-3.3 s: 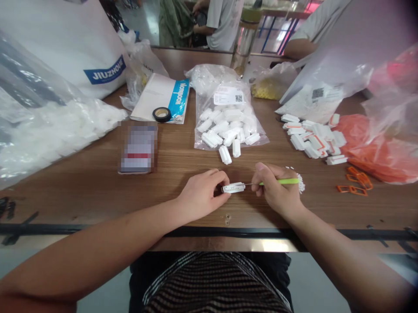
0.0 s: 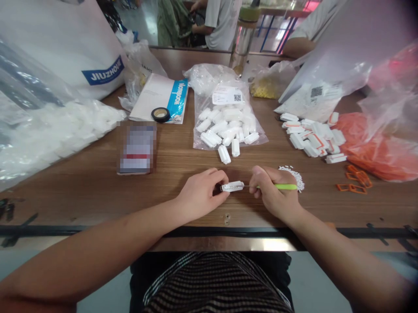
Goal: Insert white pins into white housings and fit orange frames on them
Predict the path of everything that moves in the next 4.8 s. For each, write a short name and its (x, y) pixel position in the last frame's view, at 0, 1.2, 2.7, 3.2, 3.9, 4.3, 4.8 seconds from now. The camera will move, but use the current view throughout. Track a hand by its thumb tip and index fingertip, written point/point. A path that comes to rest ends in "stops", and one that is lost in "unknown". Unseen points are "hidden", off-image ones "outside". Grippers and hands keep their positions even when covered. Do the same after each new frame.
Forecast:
green-handled awl: (276, 186) (278, 182) (279, 181) (270, 190) (282, 180) (279, 181) (280, 184)
right hand: (254, 169)/(254, 191) (256, 165)/(256, 188) (256, 164)/(255, 187) (247, 174)/(253, 195) (260, 162)/(260, 187) (257, 163)/(257, 186) (256, 166)/(258, 190)

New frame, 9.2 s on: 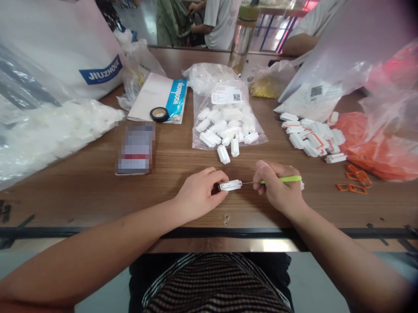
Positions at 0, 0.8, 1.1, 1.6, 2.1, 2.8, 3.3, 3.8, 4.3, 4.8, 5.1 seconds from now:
green-handled awl: (280, 180) (285, 181) (277, 180) (281, 181) (272, 187) (274, 183) (283, 181) (283, 180) (276, 179) (279, 179) (281, 183)
right hand: (258, 162)/(258, 186) (261, 164)/(261, 189) (254, 164)/(256, 187) (258, 164)/(258, 188) (249, 173)/(257, 194) (252, 167)/(257, 191) (258, 164)/(260, 188) (260, 163)/(260, 188) (253, 165)/(258, 188) (256, 164)/(260, 188) (258, 165)/(260, 190)

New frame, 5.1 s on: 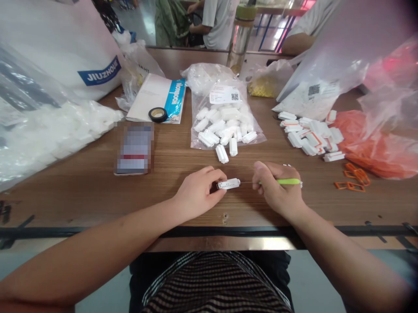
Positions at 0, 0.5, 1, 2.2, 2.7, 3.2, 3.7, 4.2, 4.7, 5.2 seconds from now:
green-handled awl: (279, 182) (274, 178) (277, 183) (277, 182) (277, 186) (275, 185) (276, 187) (276, 186) (277, 184) (271, 182)

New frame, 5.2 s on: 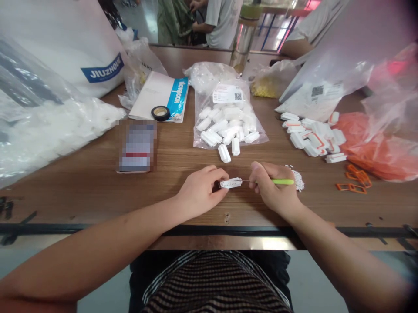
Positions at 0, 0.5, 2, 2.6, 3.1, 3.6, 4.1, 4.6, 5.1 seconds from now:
white plastic housing: (231, 183) (230, 183) (259, 169) (249, 169) (250, 172) (256, 176) (256, 177) (258, 178) (259, 180)
green-handled awl: (274, 182) (260, 179) (259, 183) stops
orange plastic frame: (357, 189) (357, 189) (369, 191) (384, 206) (376, 200) (351, 192) (285, 187) (280, 182) (283, 184)
left hand: (224, 188)/(229, 185) (227, 192)/(227, 182) (264, 171)/(261, 167) (254, 172)/(252, 169) (255, 174)/(253, 170) (262, 183)/(257, 167) (264, 191)/(256, 176) stops
right hand: (252, 166)/(255, 189) (259, 171)/(253, 174) (366, 189)/(365, 192) (383, 210)/(376, 208) (371, 201)/(372, 207) (329, 187)/(322, 188) (274, 186)/(268, 189) (269, 186)/(262, 189) (270, 184)/(267, 188)

